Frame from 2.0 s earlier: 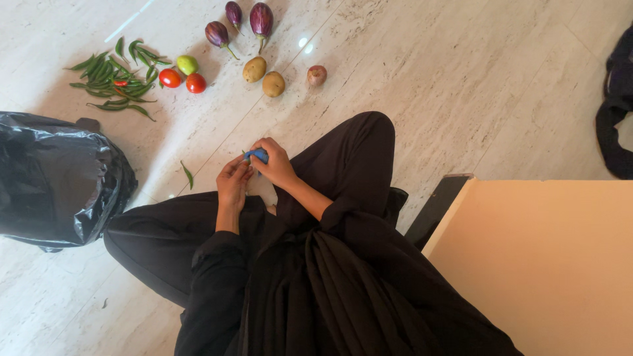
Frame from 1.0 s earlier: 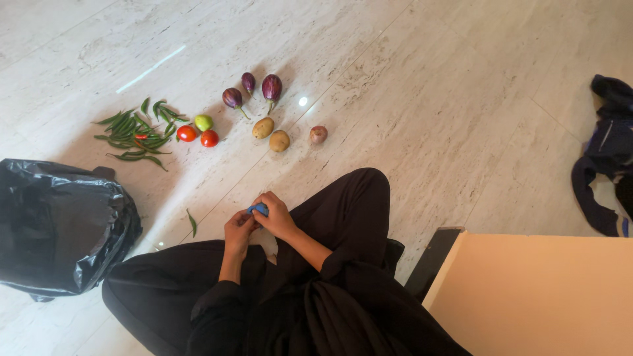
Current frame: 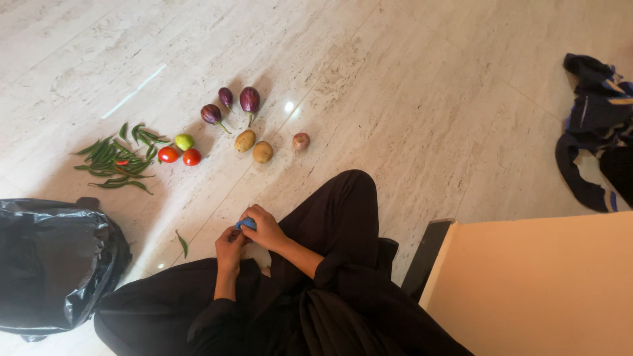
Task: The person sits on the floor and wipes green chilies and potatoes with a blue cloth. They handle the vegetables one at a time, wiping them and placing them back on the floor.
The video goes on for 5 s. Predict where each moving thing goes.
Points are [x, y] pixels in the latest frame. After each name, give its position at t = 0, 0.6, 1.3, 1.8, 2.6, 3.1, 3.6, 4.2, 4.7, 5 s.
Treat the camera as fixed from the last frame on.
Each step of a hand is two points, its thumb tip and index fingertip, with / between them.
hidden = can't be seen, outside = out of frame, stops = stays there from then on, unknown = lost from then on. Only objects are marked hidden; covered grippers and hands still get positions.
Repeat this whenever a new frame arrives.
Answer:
green chili: hidden hidden hidden hidden [232, 228] [177, 216] hidden hidden hidden hidden
left hand: [243, 233]/[244, 227] [242, 232]/[243, 228] [240, 229]/[243, 223] [244, 229]/[247, 224] [233, 234]/[234, 227] [177, 220]/[174, 217] [144, 176]/[149, 158] [172, 164]/[164, 162] [171, 176]/[163, 160] [144, 174]/[146, 166]
right hand: [241, 228]/[242, 222] [242, 226]/[243, 220] [240, 224]/[241, 218] [243, 221]/[244, 216] [239, 224]/[243, 219] [245, 218]/[248, 214] stops

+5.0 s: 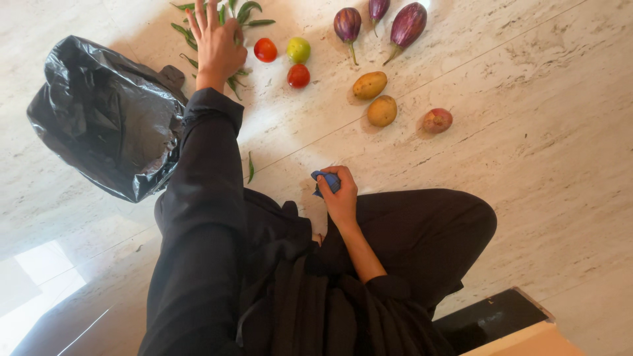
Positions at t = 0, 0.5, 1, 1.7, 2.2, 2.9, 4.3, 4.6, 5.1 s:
blue cloth: [327, 182] [328, 185] [322, 183] [332, 188] [301, 192] [310, 181] [300, 189] [298, 192] [303, 195]
green chili: [250, 168] [250, 168] [258, 163] [293, 184] [293, 180] [297, 185] hidden hidden [295, 166]
left hand: [235, 48]/[239, 39] [238, 65]/[220, 36] [261, 164]/[250, 161] [289, 184]/[291, 175] [291, 179]/[296, 169] [293, 184]/[296, 175] [297, 179]/[302, 168] [296, 182]/[300, 170] [297, 178]/[298, 165]
right hand: [320, 177]/[324, 172] [321, 180]/[326, 175] [316, 178]/[320, 174] [325, 182]/[332, 176] [295, 190]/[296, 183] [303, 177]/[309, 173] [293, 188]/[298, 183] [293, 189]/[296, 185] [290, 191]/[298, 188]

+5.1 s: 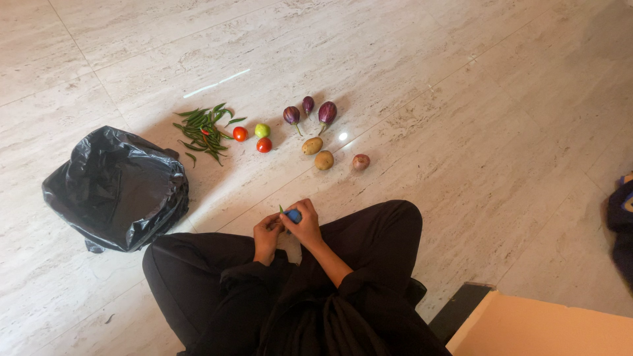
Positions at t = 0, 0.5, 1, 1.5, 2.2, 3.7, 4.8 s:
left hand: [284, 222]/[283, 214] [286, 223]/[288, 215] [285, 222]/[288, 216] [287, 221]/[290, 217] [282, 221]/[284, 216] [285, 221]/[288, 213] [293, 224]/[296, 216]

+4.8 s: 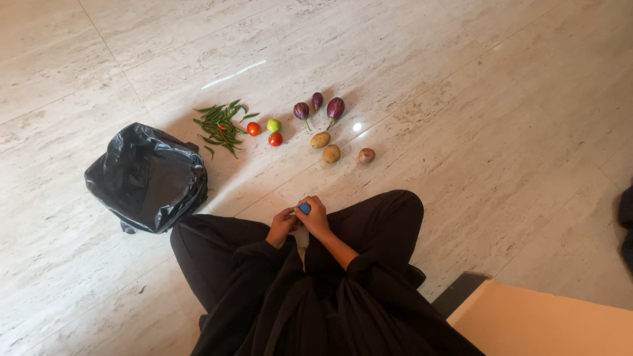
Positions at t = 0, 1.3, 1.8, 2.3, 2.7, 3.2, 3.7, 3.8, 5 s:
blue cloth: [304, 209] [305, 207] [300, 215] [293, 217] [298, 205] [300, 214] [302, 209] [299, 213] [302, 208]

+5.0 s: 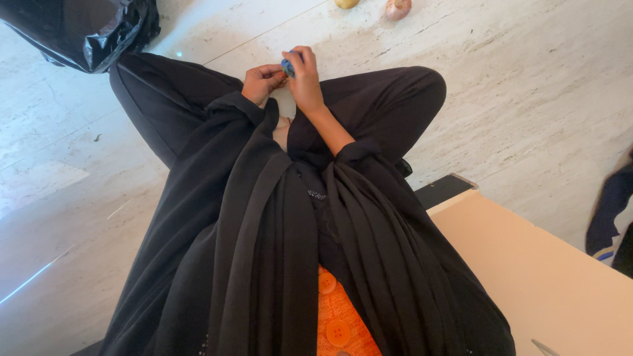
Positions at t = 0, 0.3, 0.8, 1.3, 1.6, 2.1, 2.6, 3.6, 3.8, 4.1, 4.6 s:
right hand: [291, 74]/[284, 55] [287, 73]/[283, 56] [285, 75]/[279, 59] [291, 70]/[287, 51] [290, 71]/[285, 54] [291, 72]/[286, 54] [288, 78]/[280, 61] [293, 70]/[289, 53] [286, 76]/[279, 60] [291, 58]/[293, 46] [288, 58]/[296, 40]

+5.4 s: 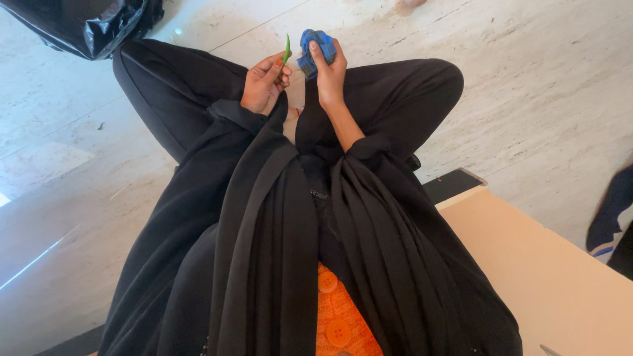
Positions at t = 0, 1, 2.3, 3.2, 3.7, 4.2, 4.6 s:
blue cloth: [315, 51] [320, 66] [314, 82] [325, 91] [321, 85] [318, 79] [309, 60]
green chili: [287, 51] [302, 54] [300, 74] hidden hidden hidden hidden
round potato: outside outside outside outside outside [285, 36] [268, 49]
left hand: [278, 63]/[288, 54] [290, 67]/[300, 53] [294, 90]/[296, 77] outside [392, 10]/[390, 1] [295, 55]/[282, 8] [263, 56]/[262, 41]
right hand: [312, 43]/[312, 41] [308, 60]/[316, 43] [303, 80]/[310, 65] [319, 89]/[330, 78] [321, 88]/[334, 68] [309, 82]/[318, 70] [299, 60]/[316, 38]

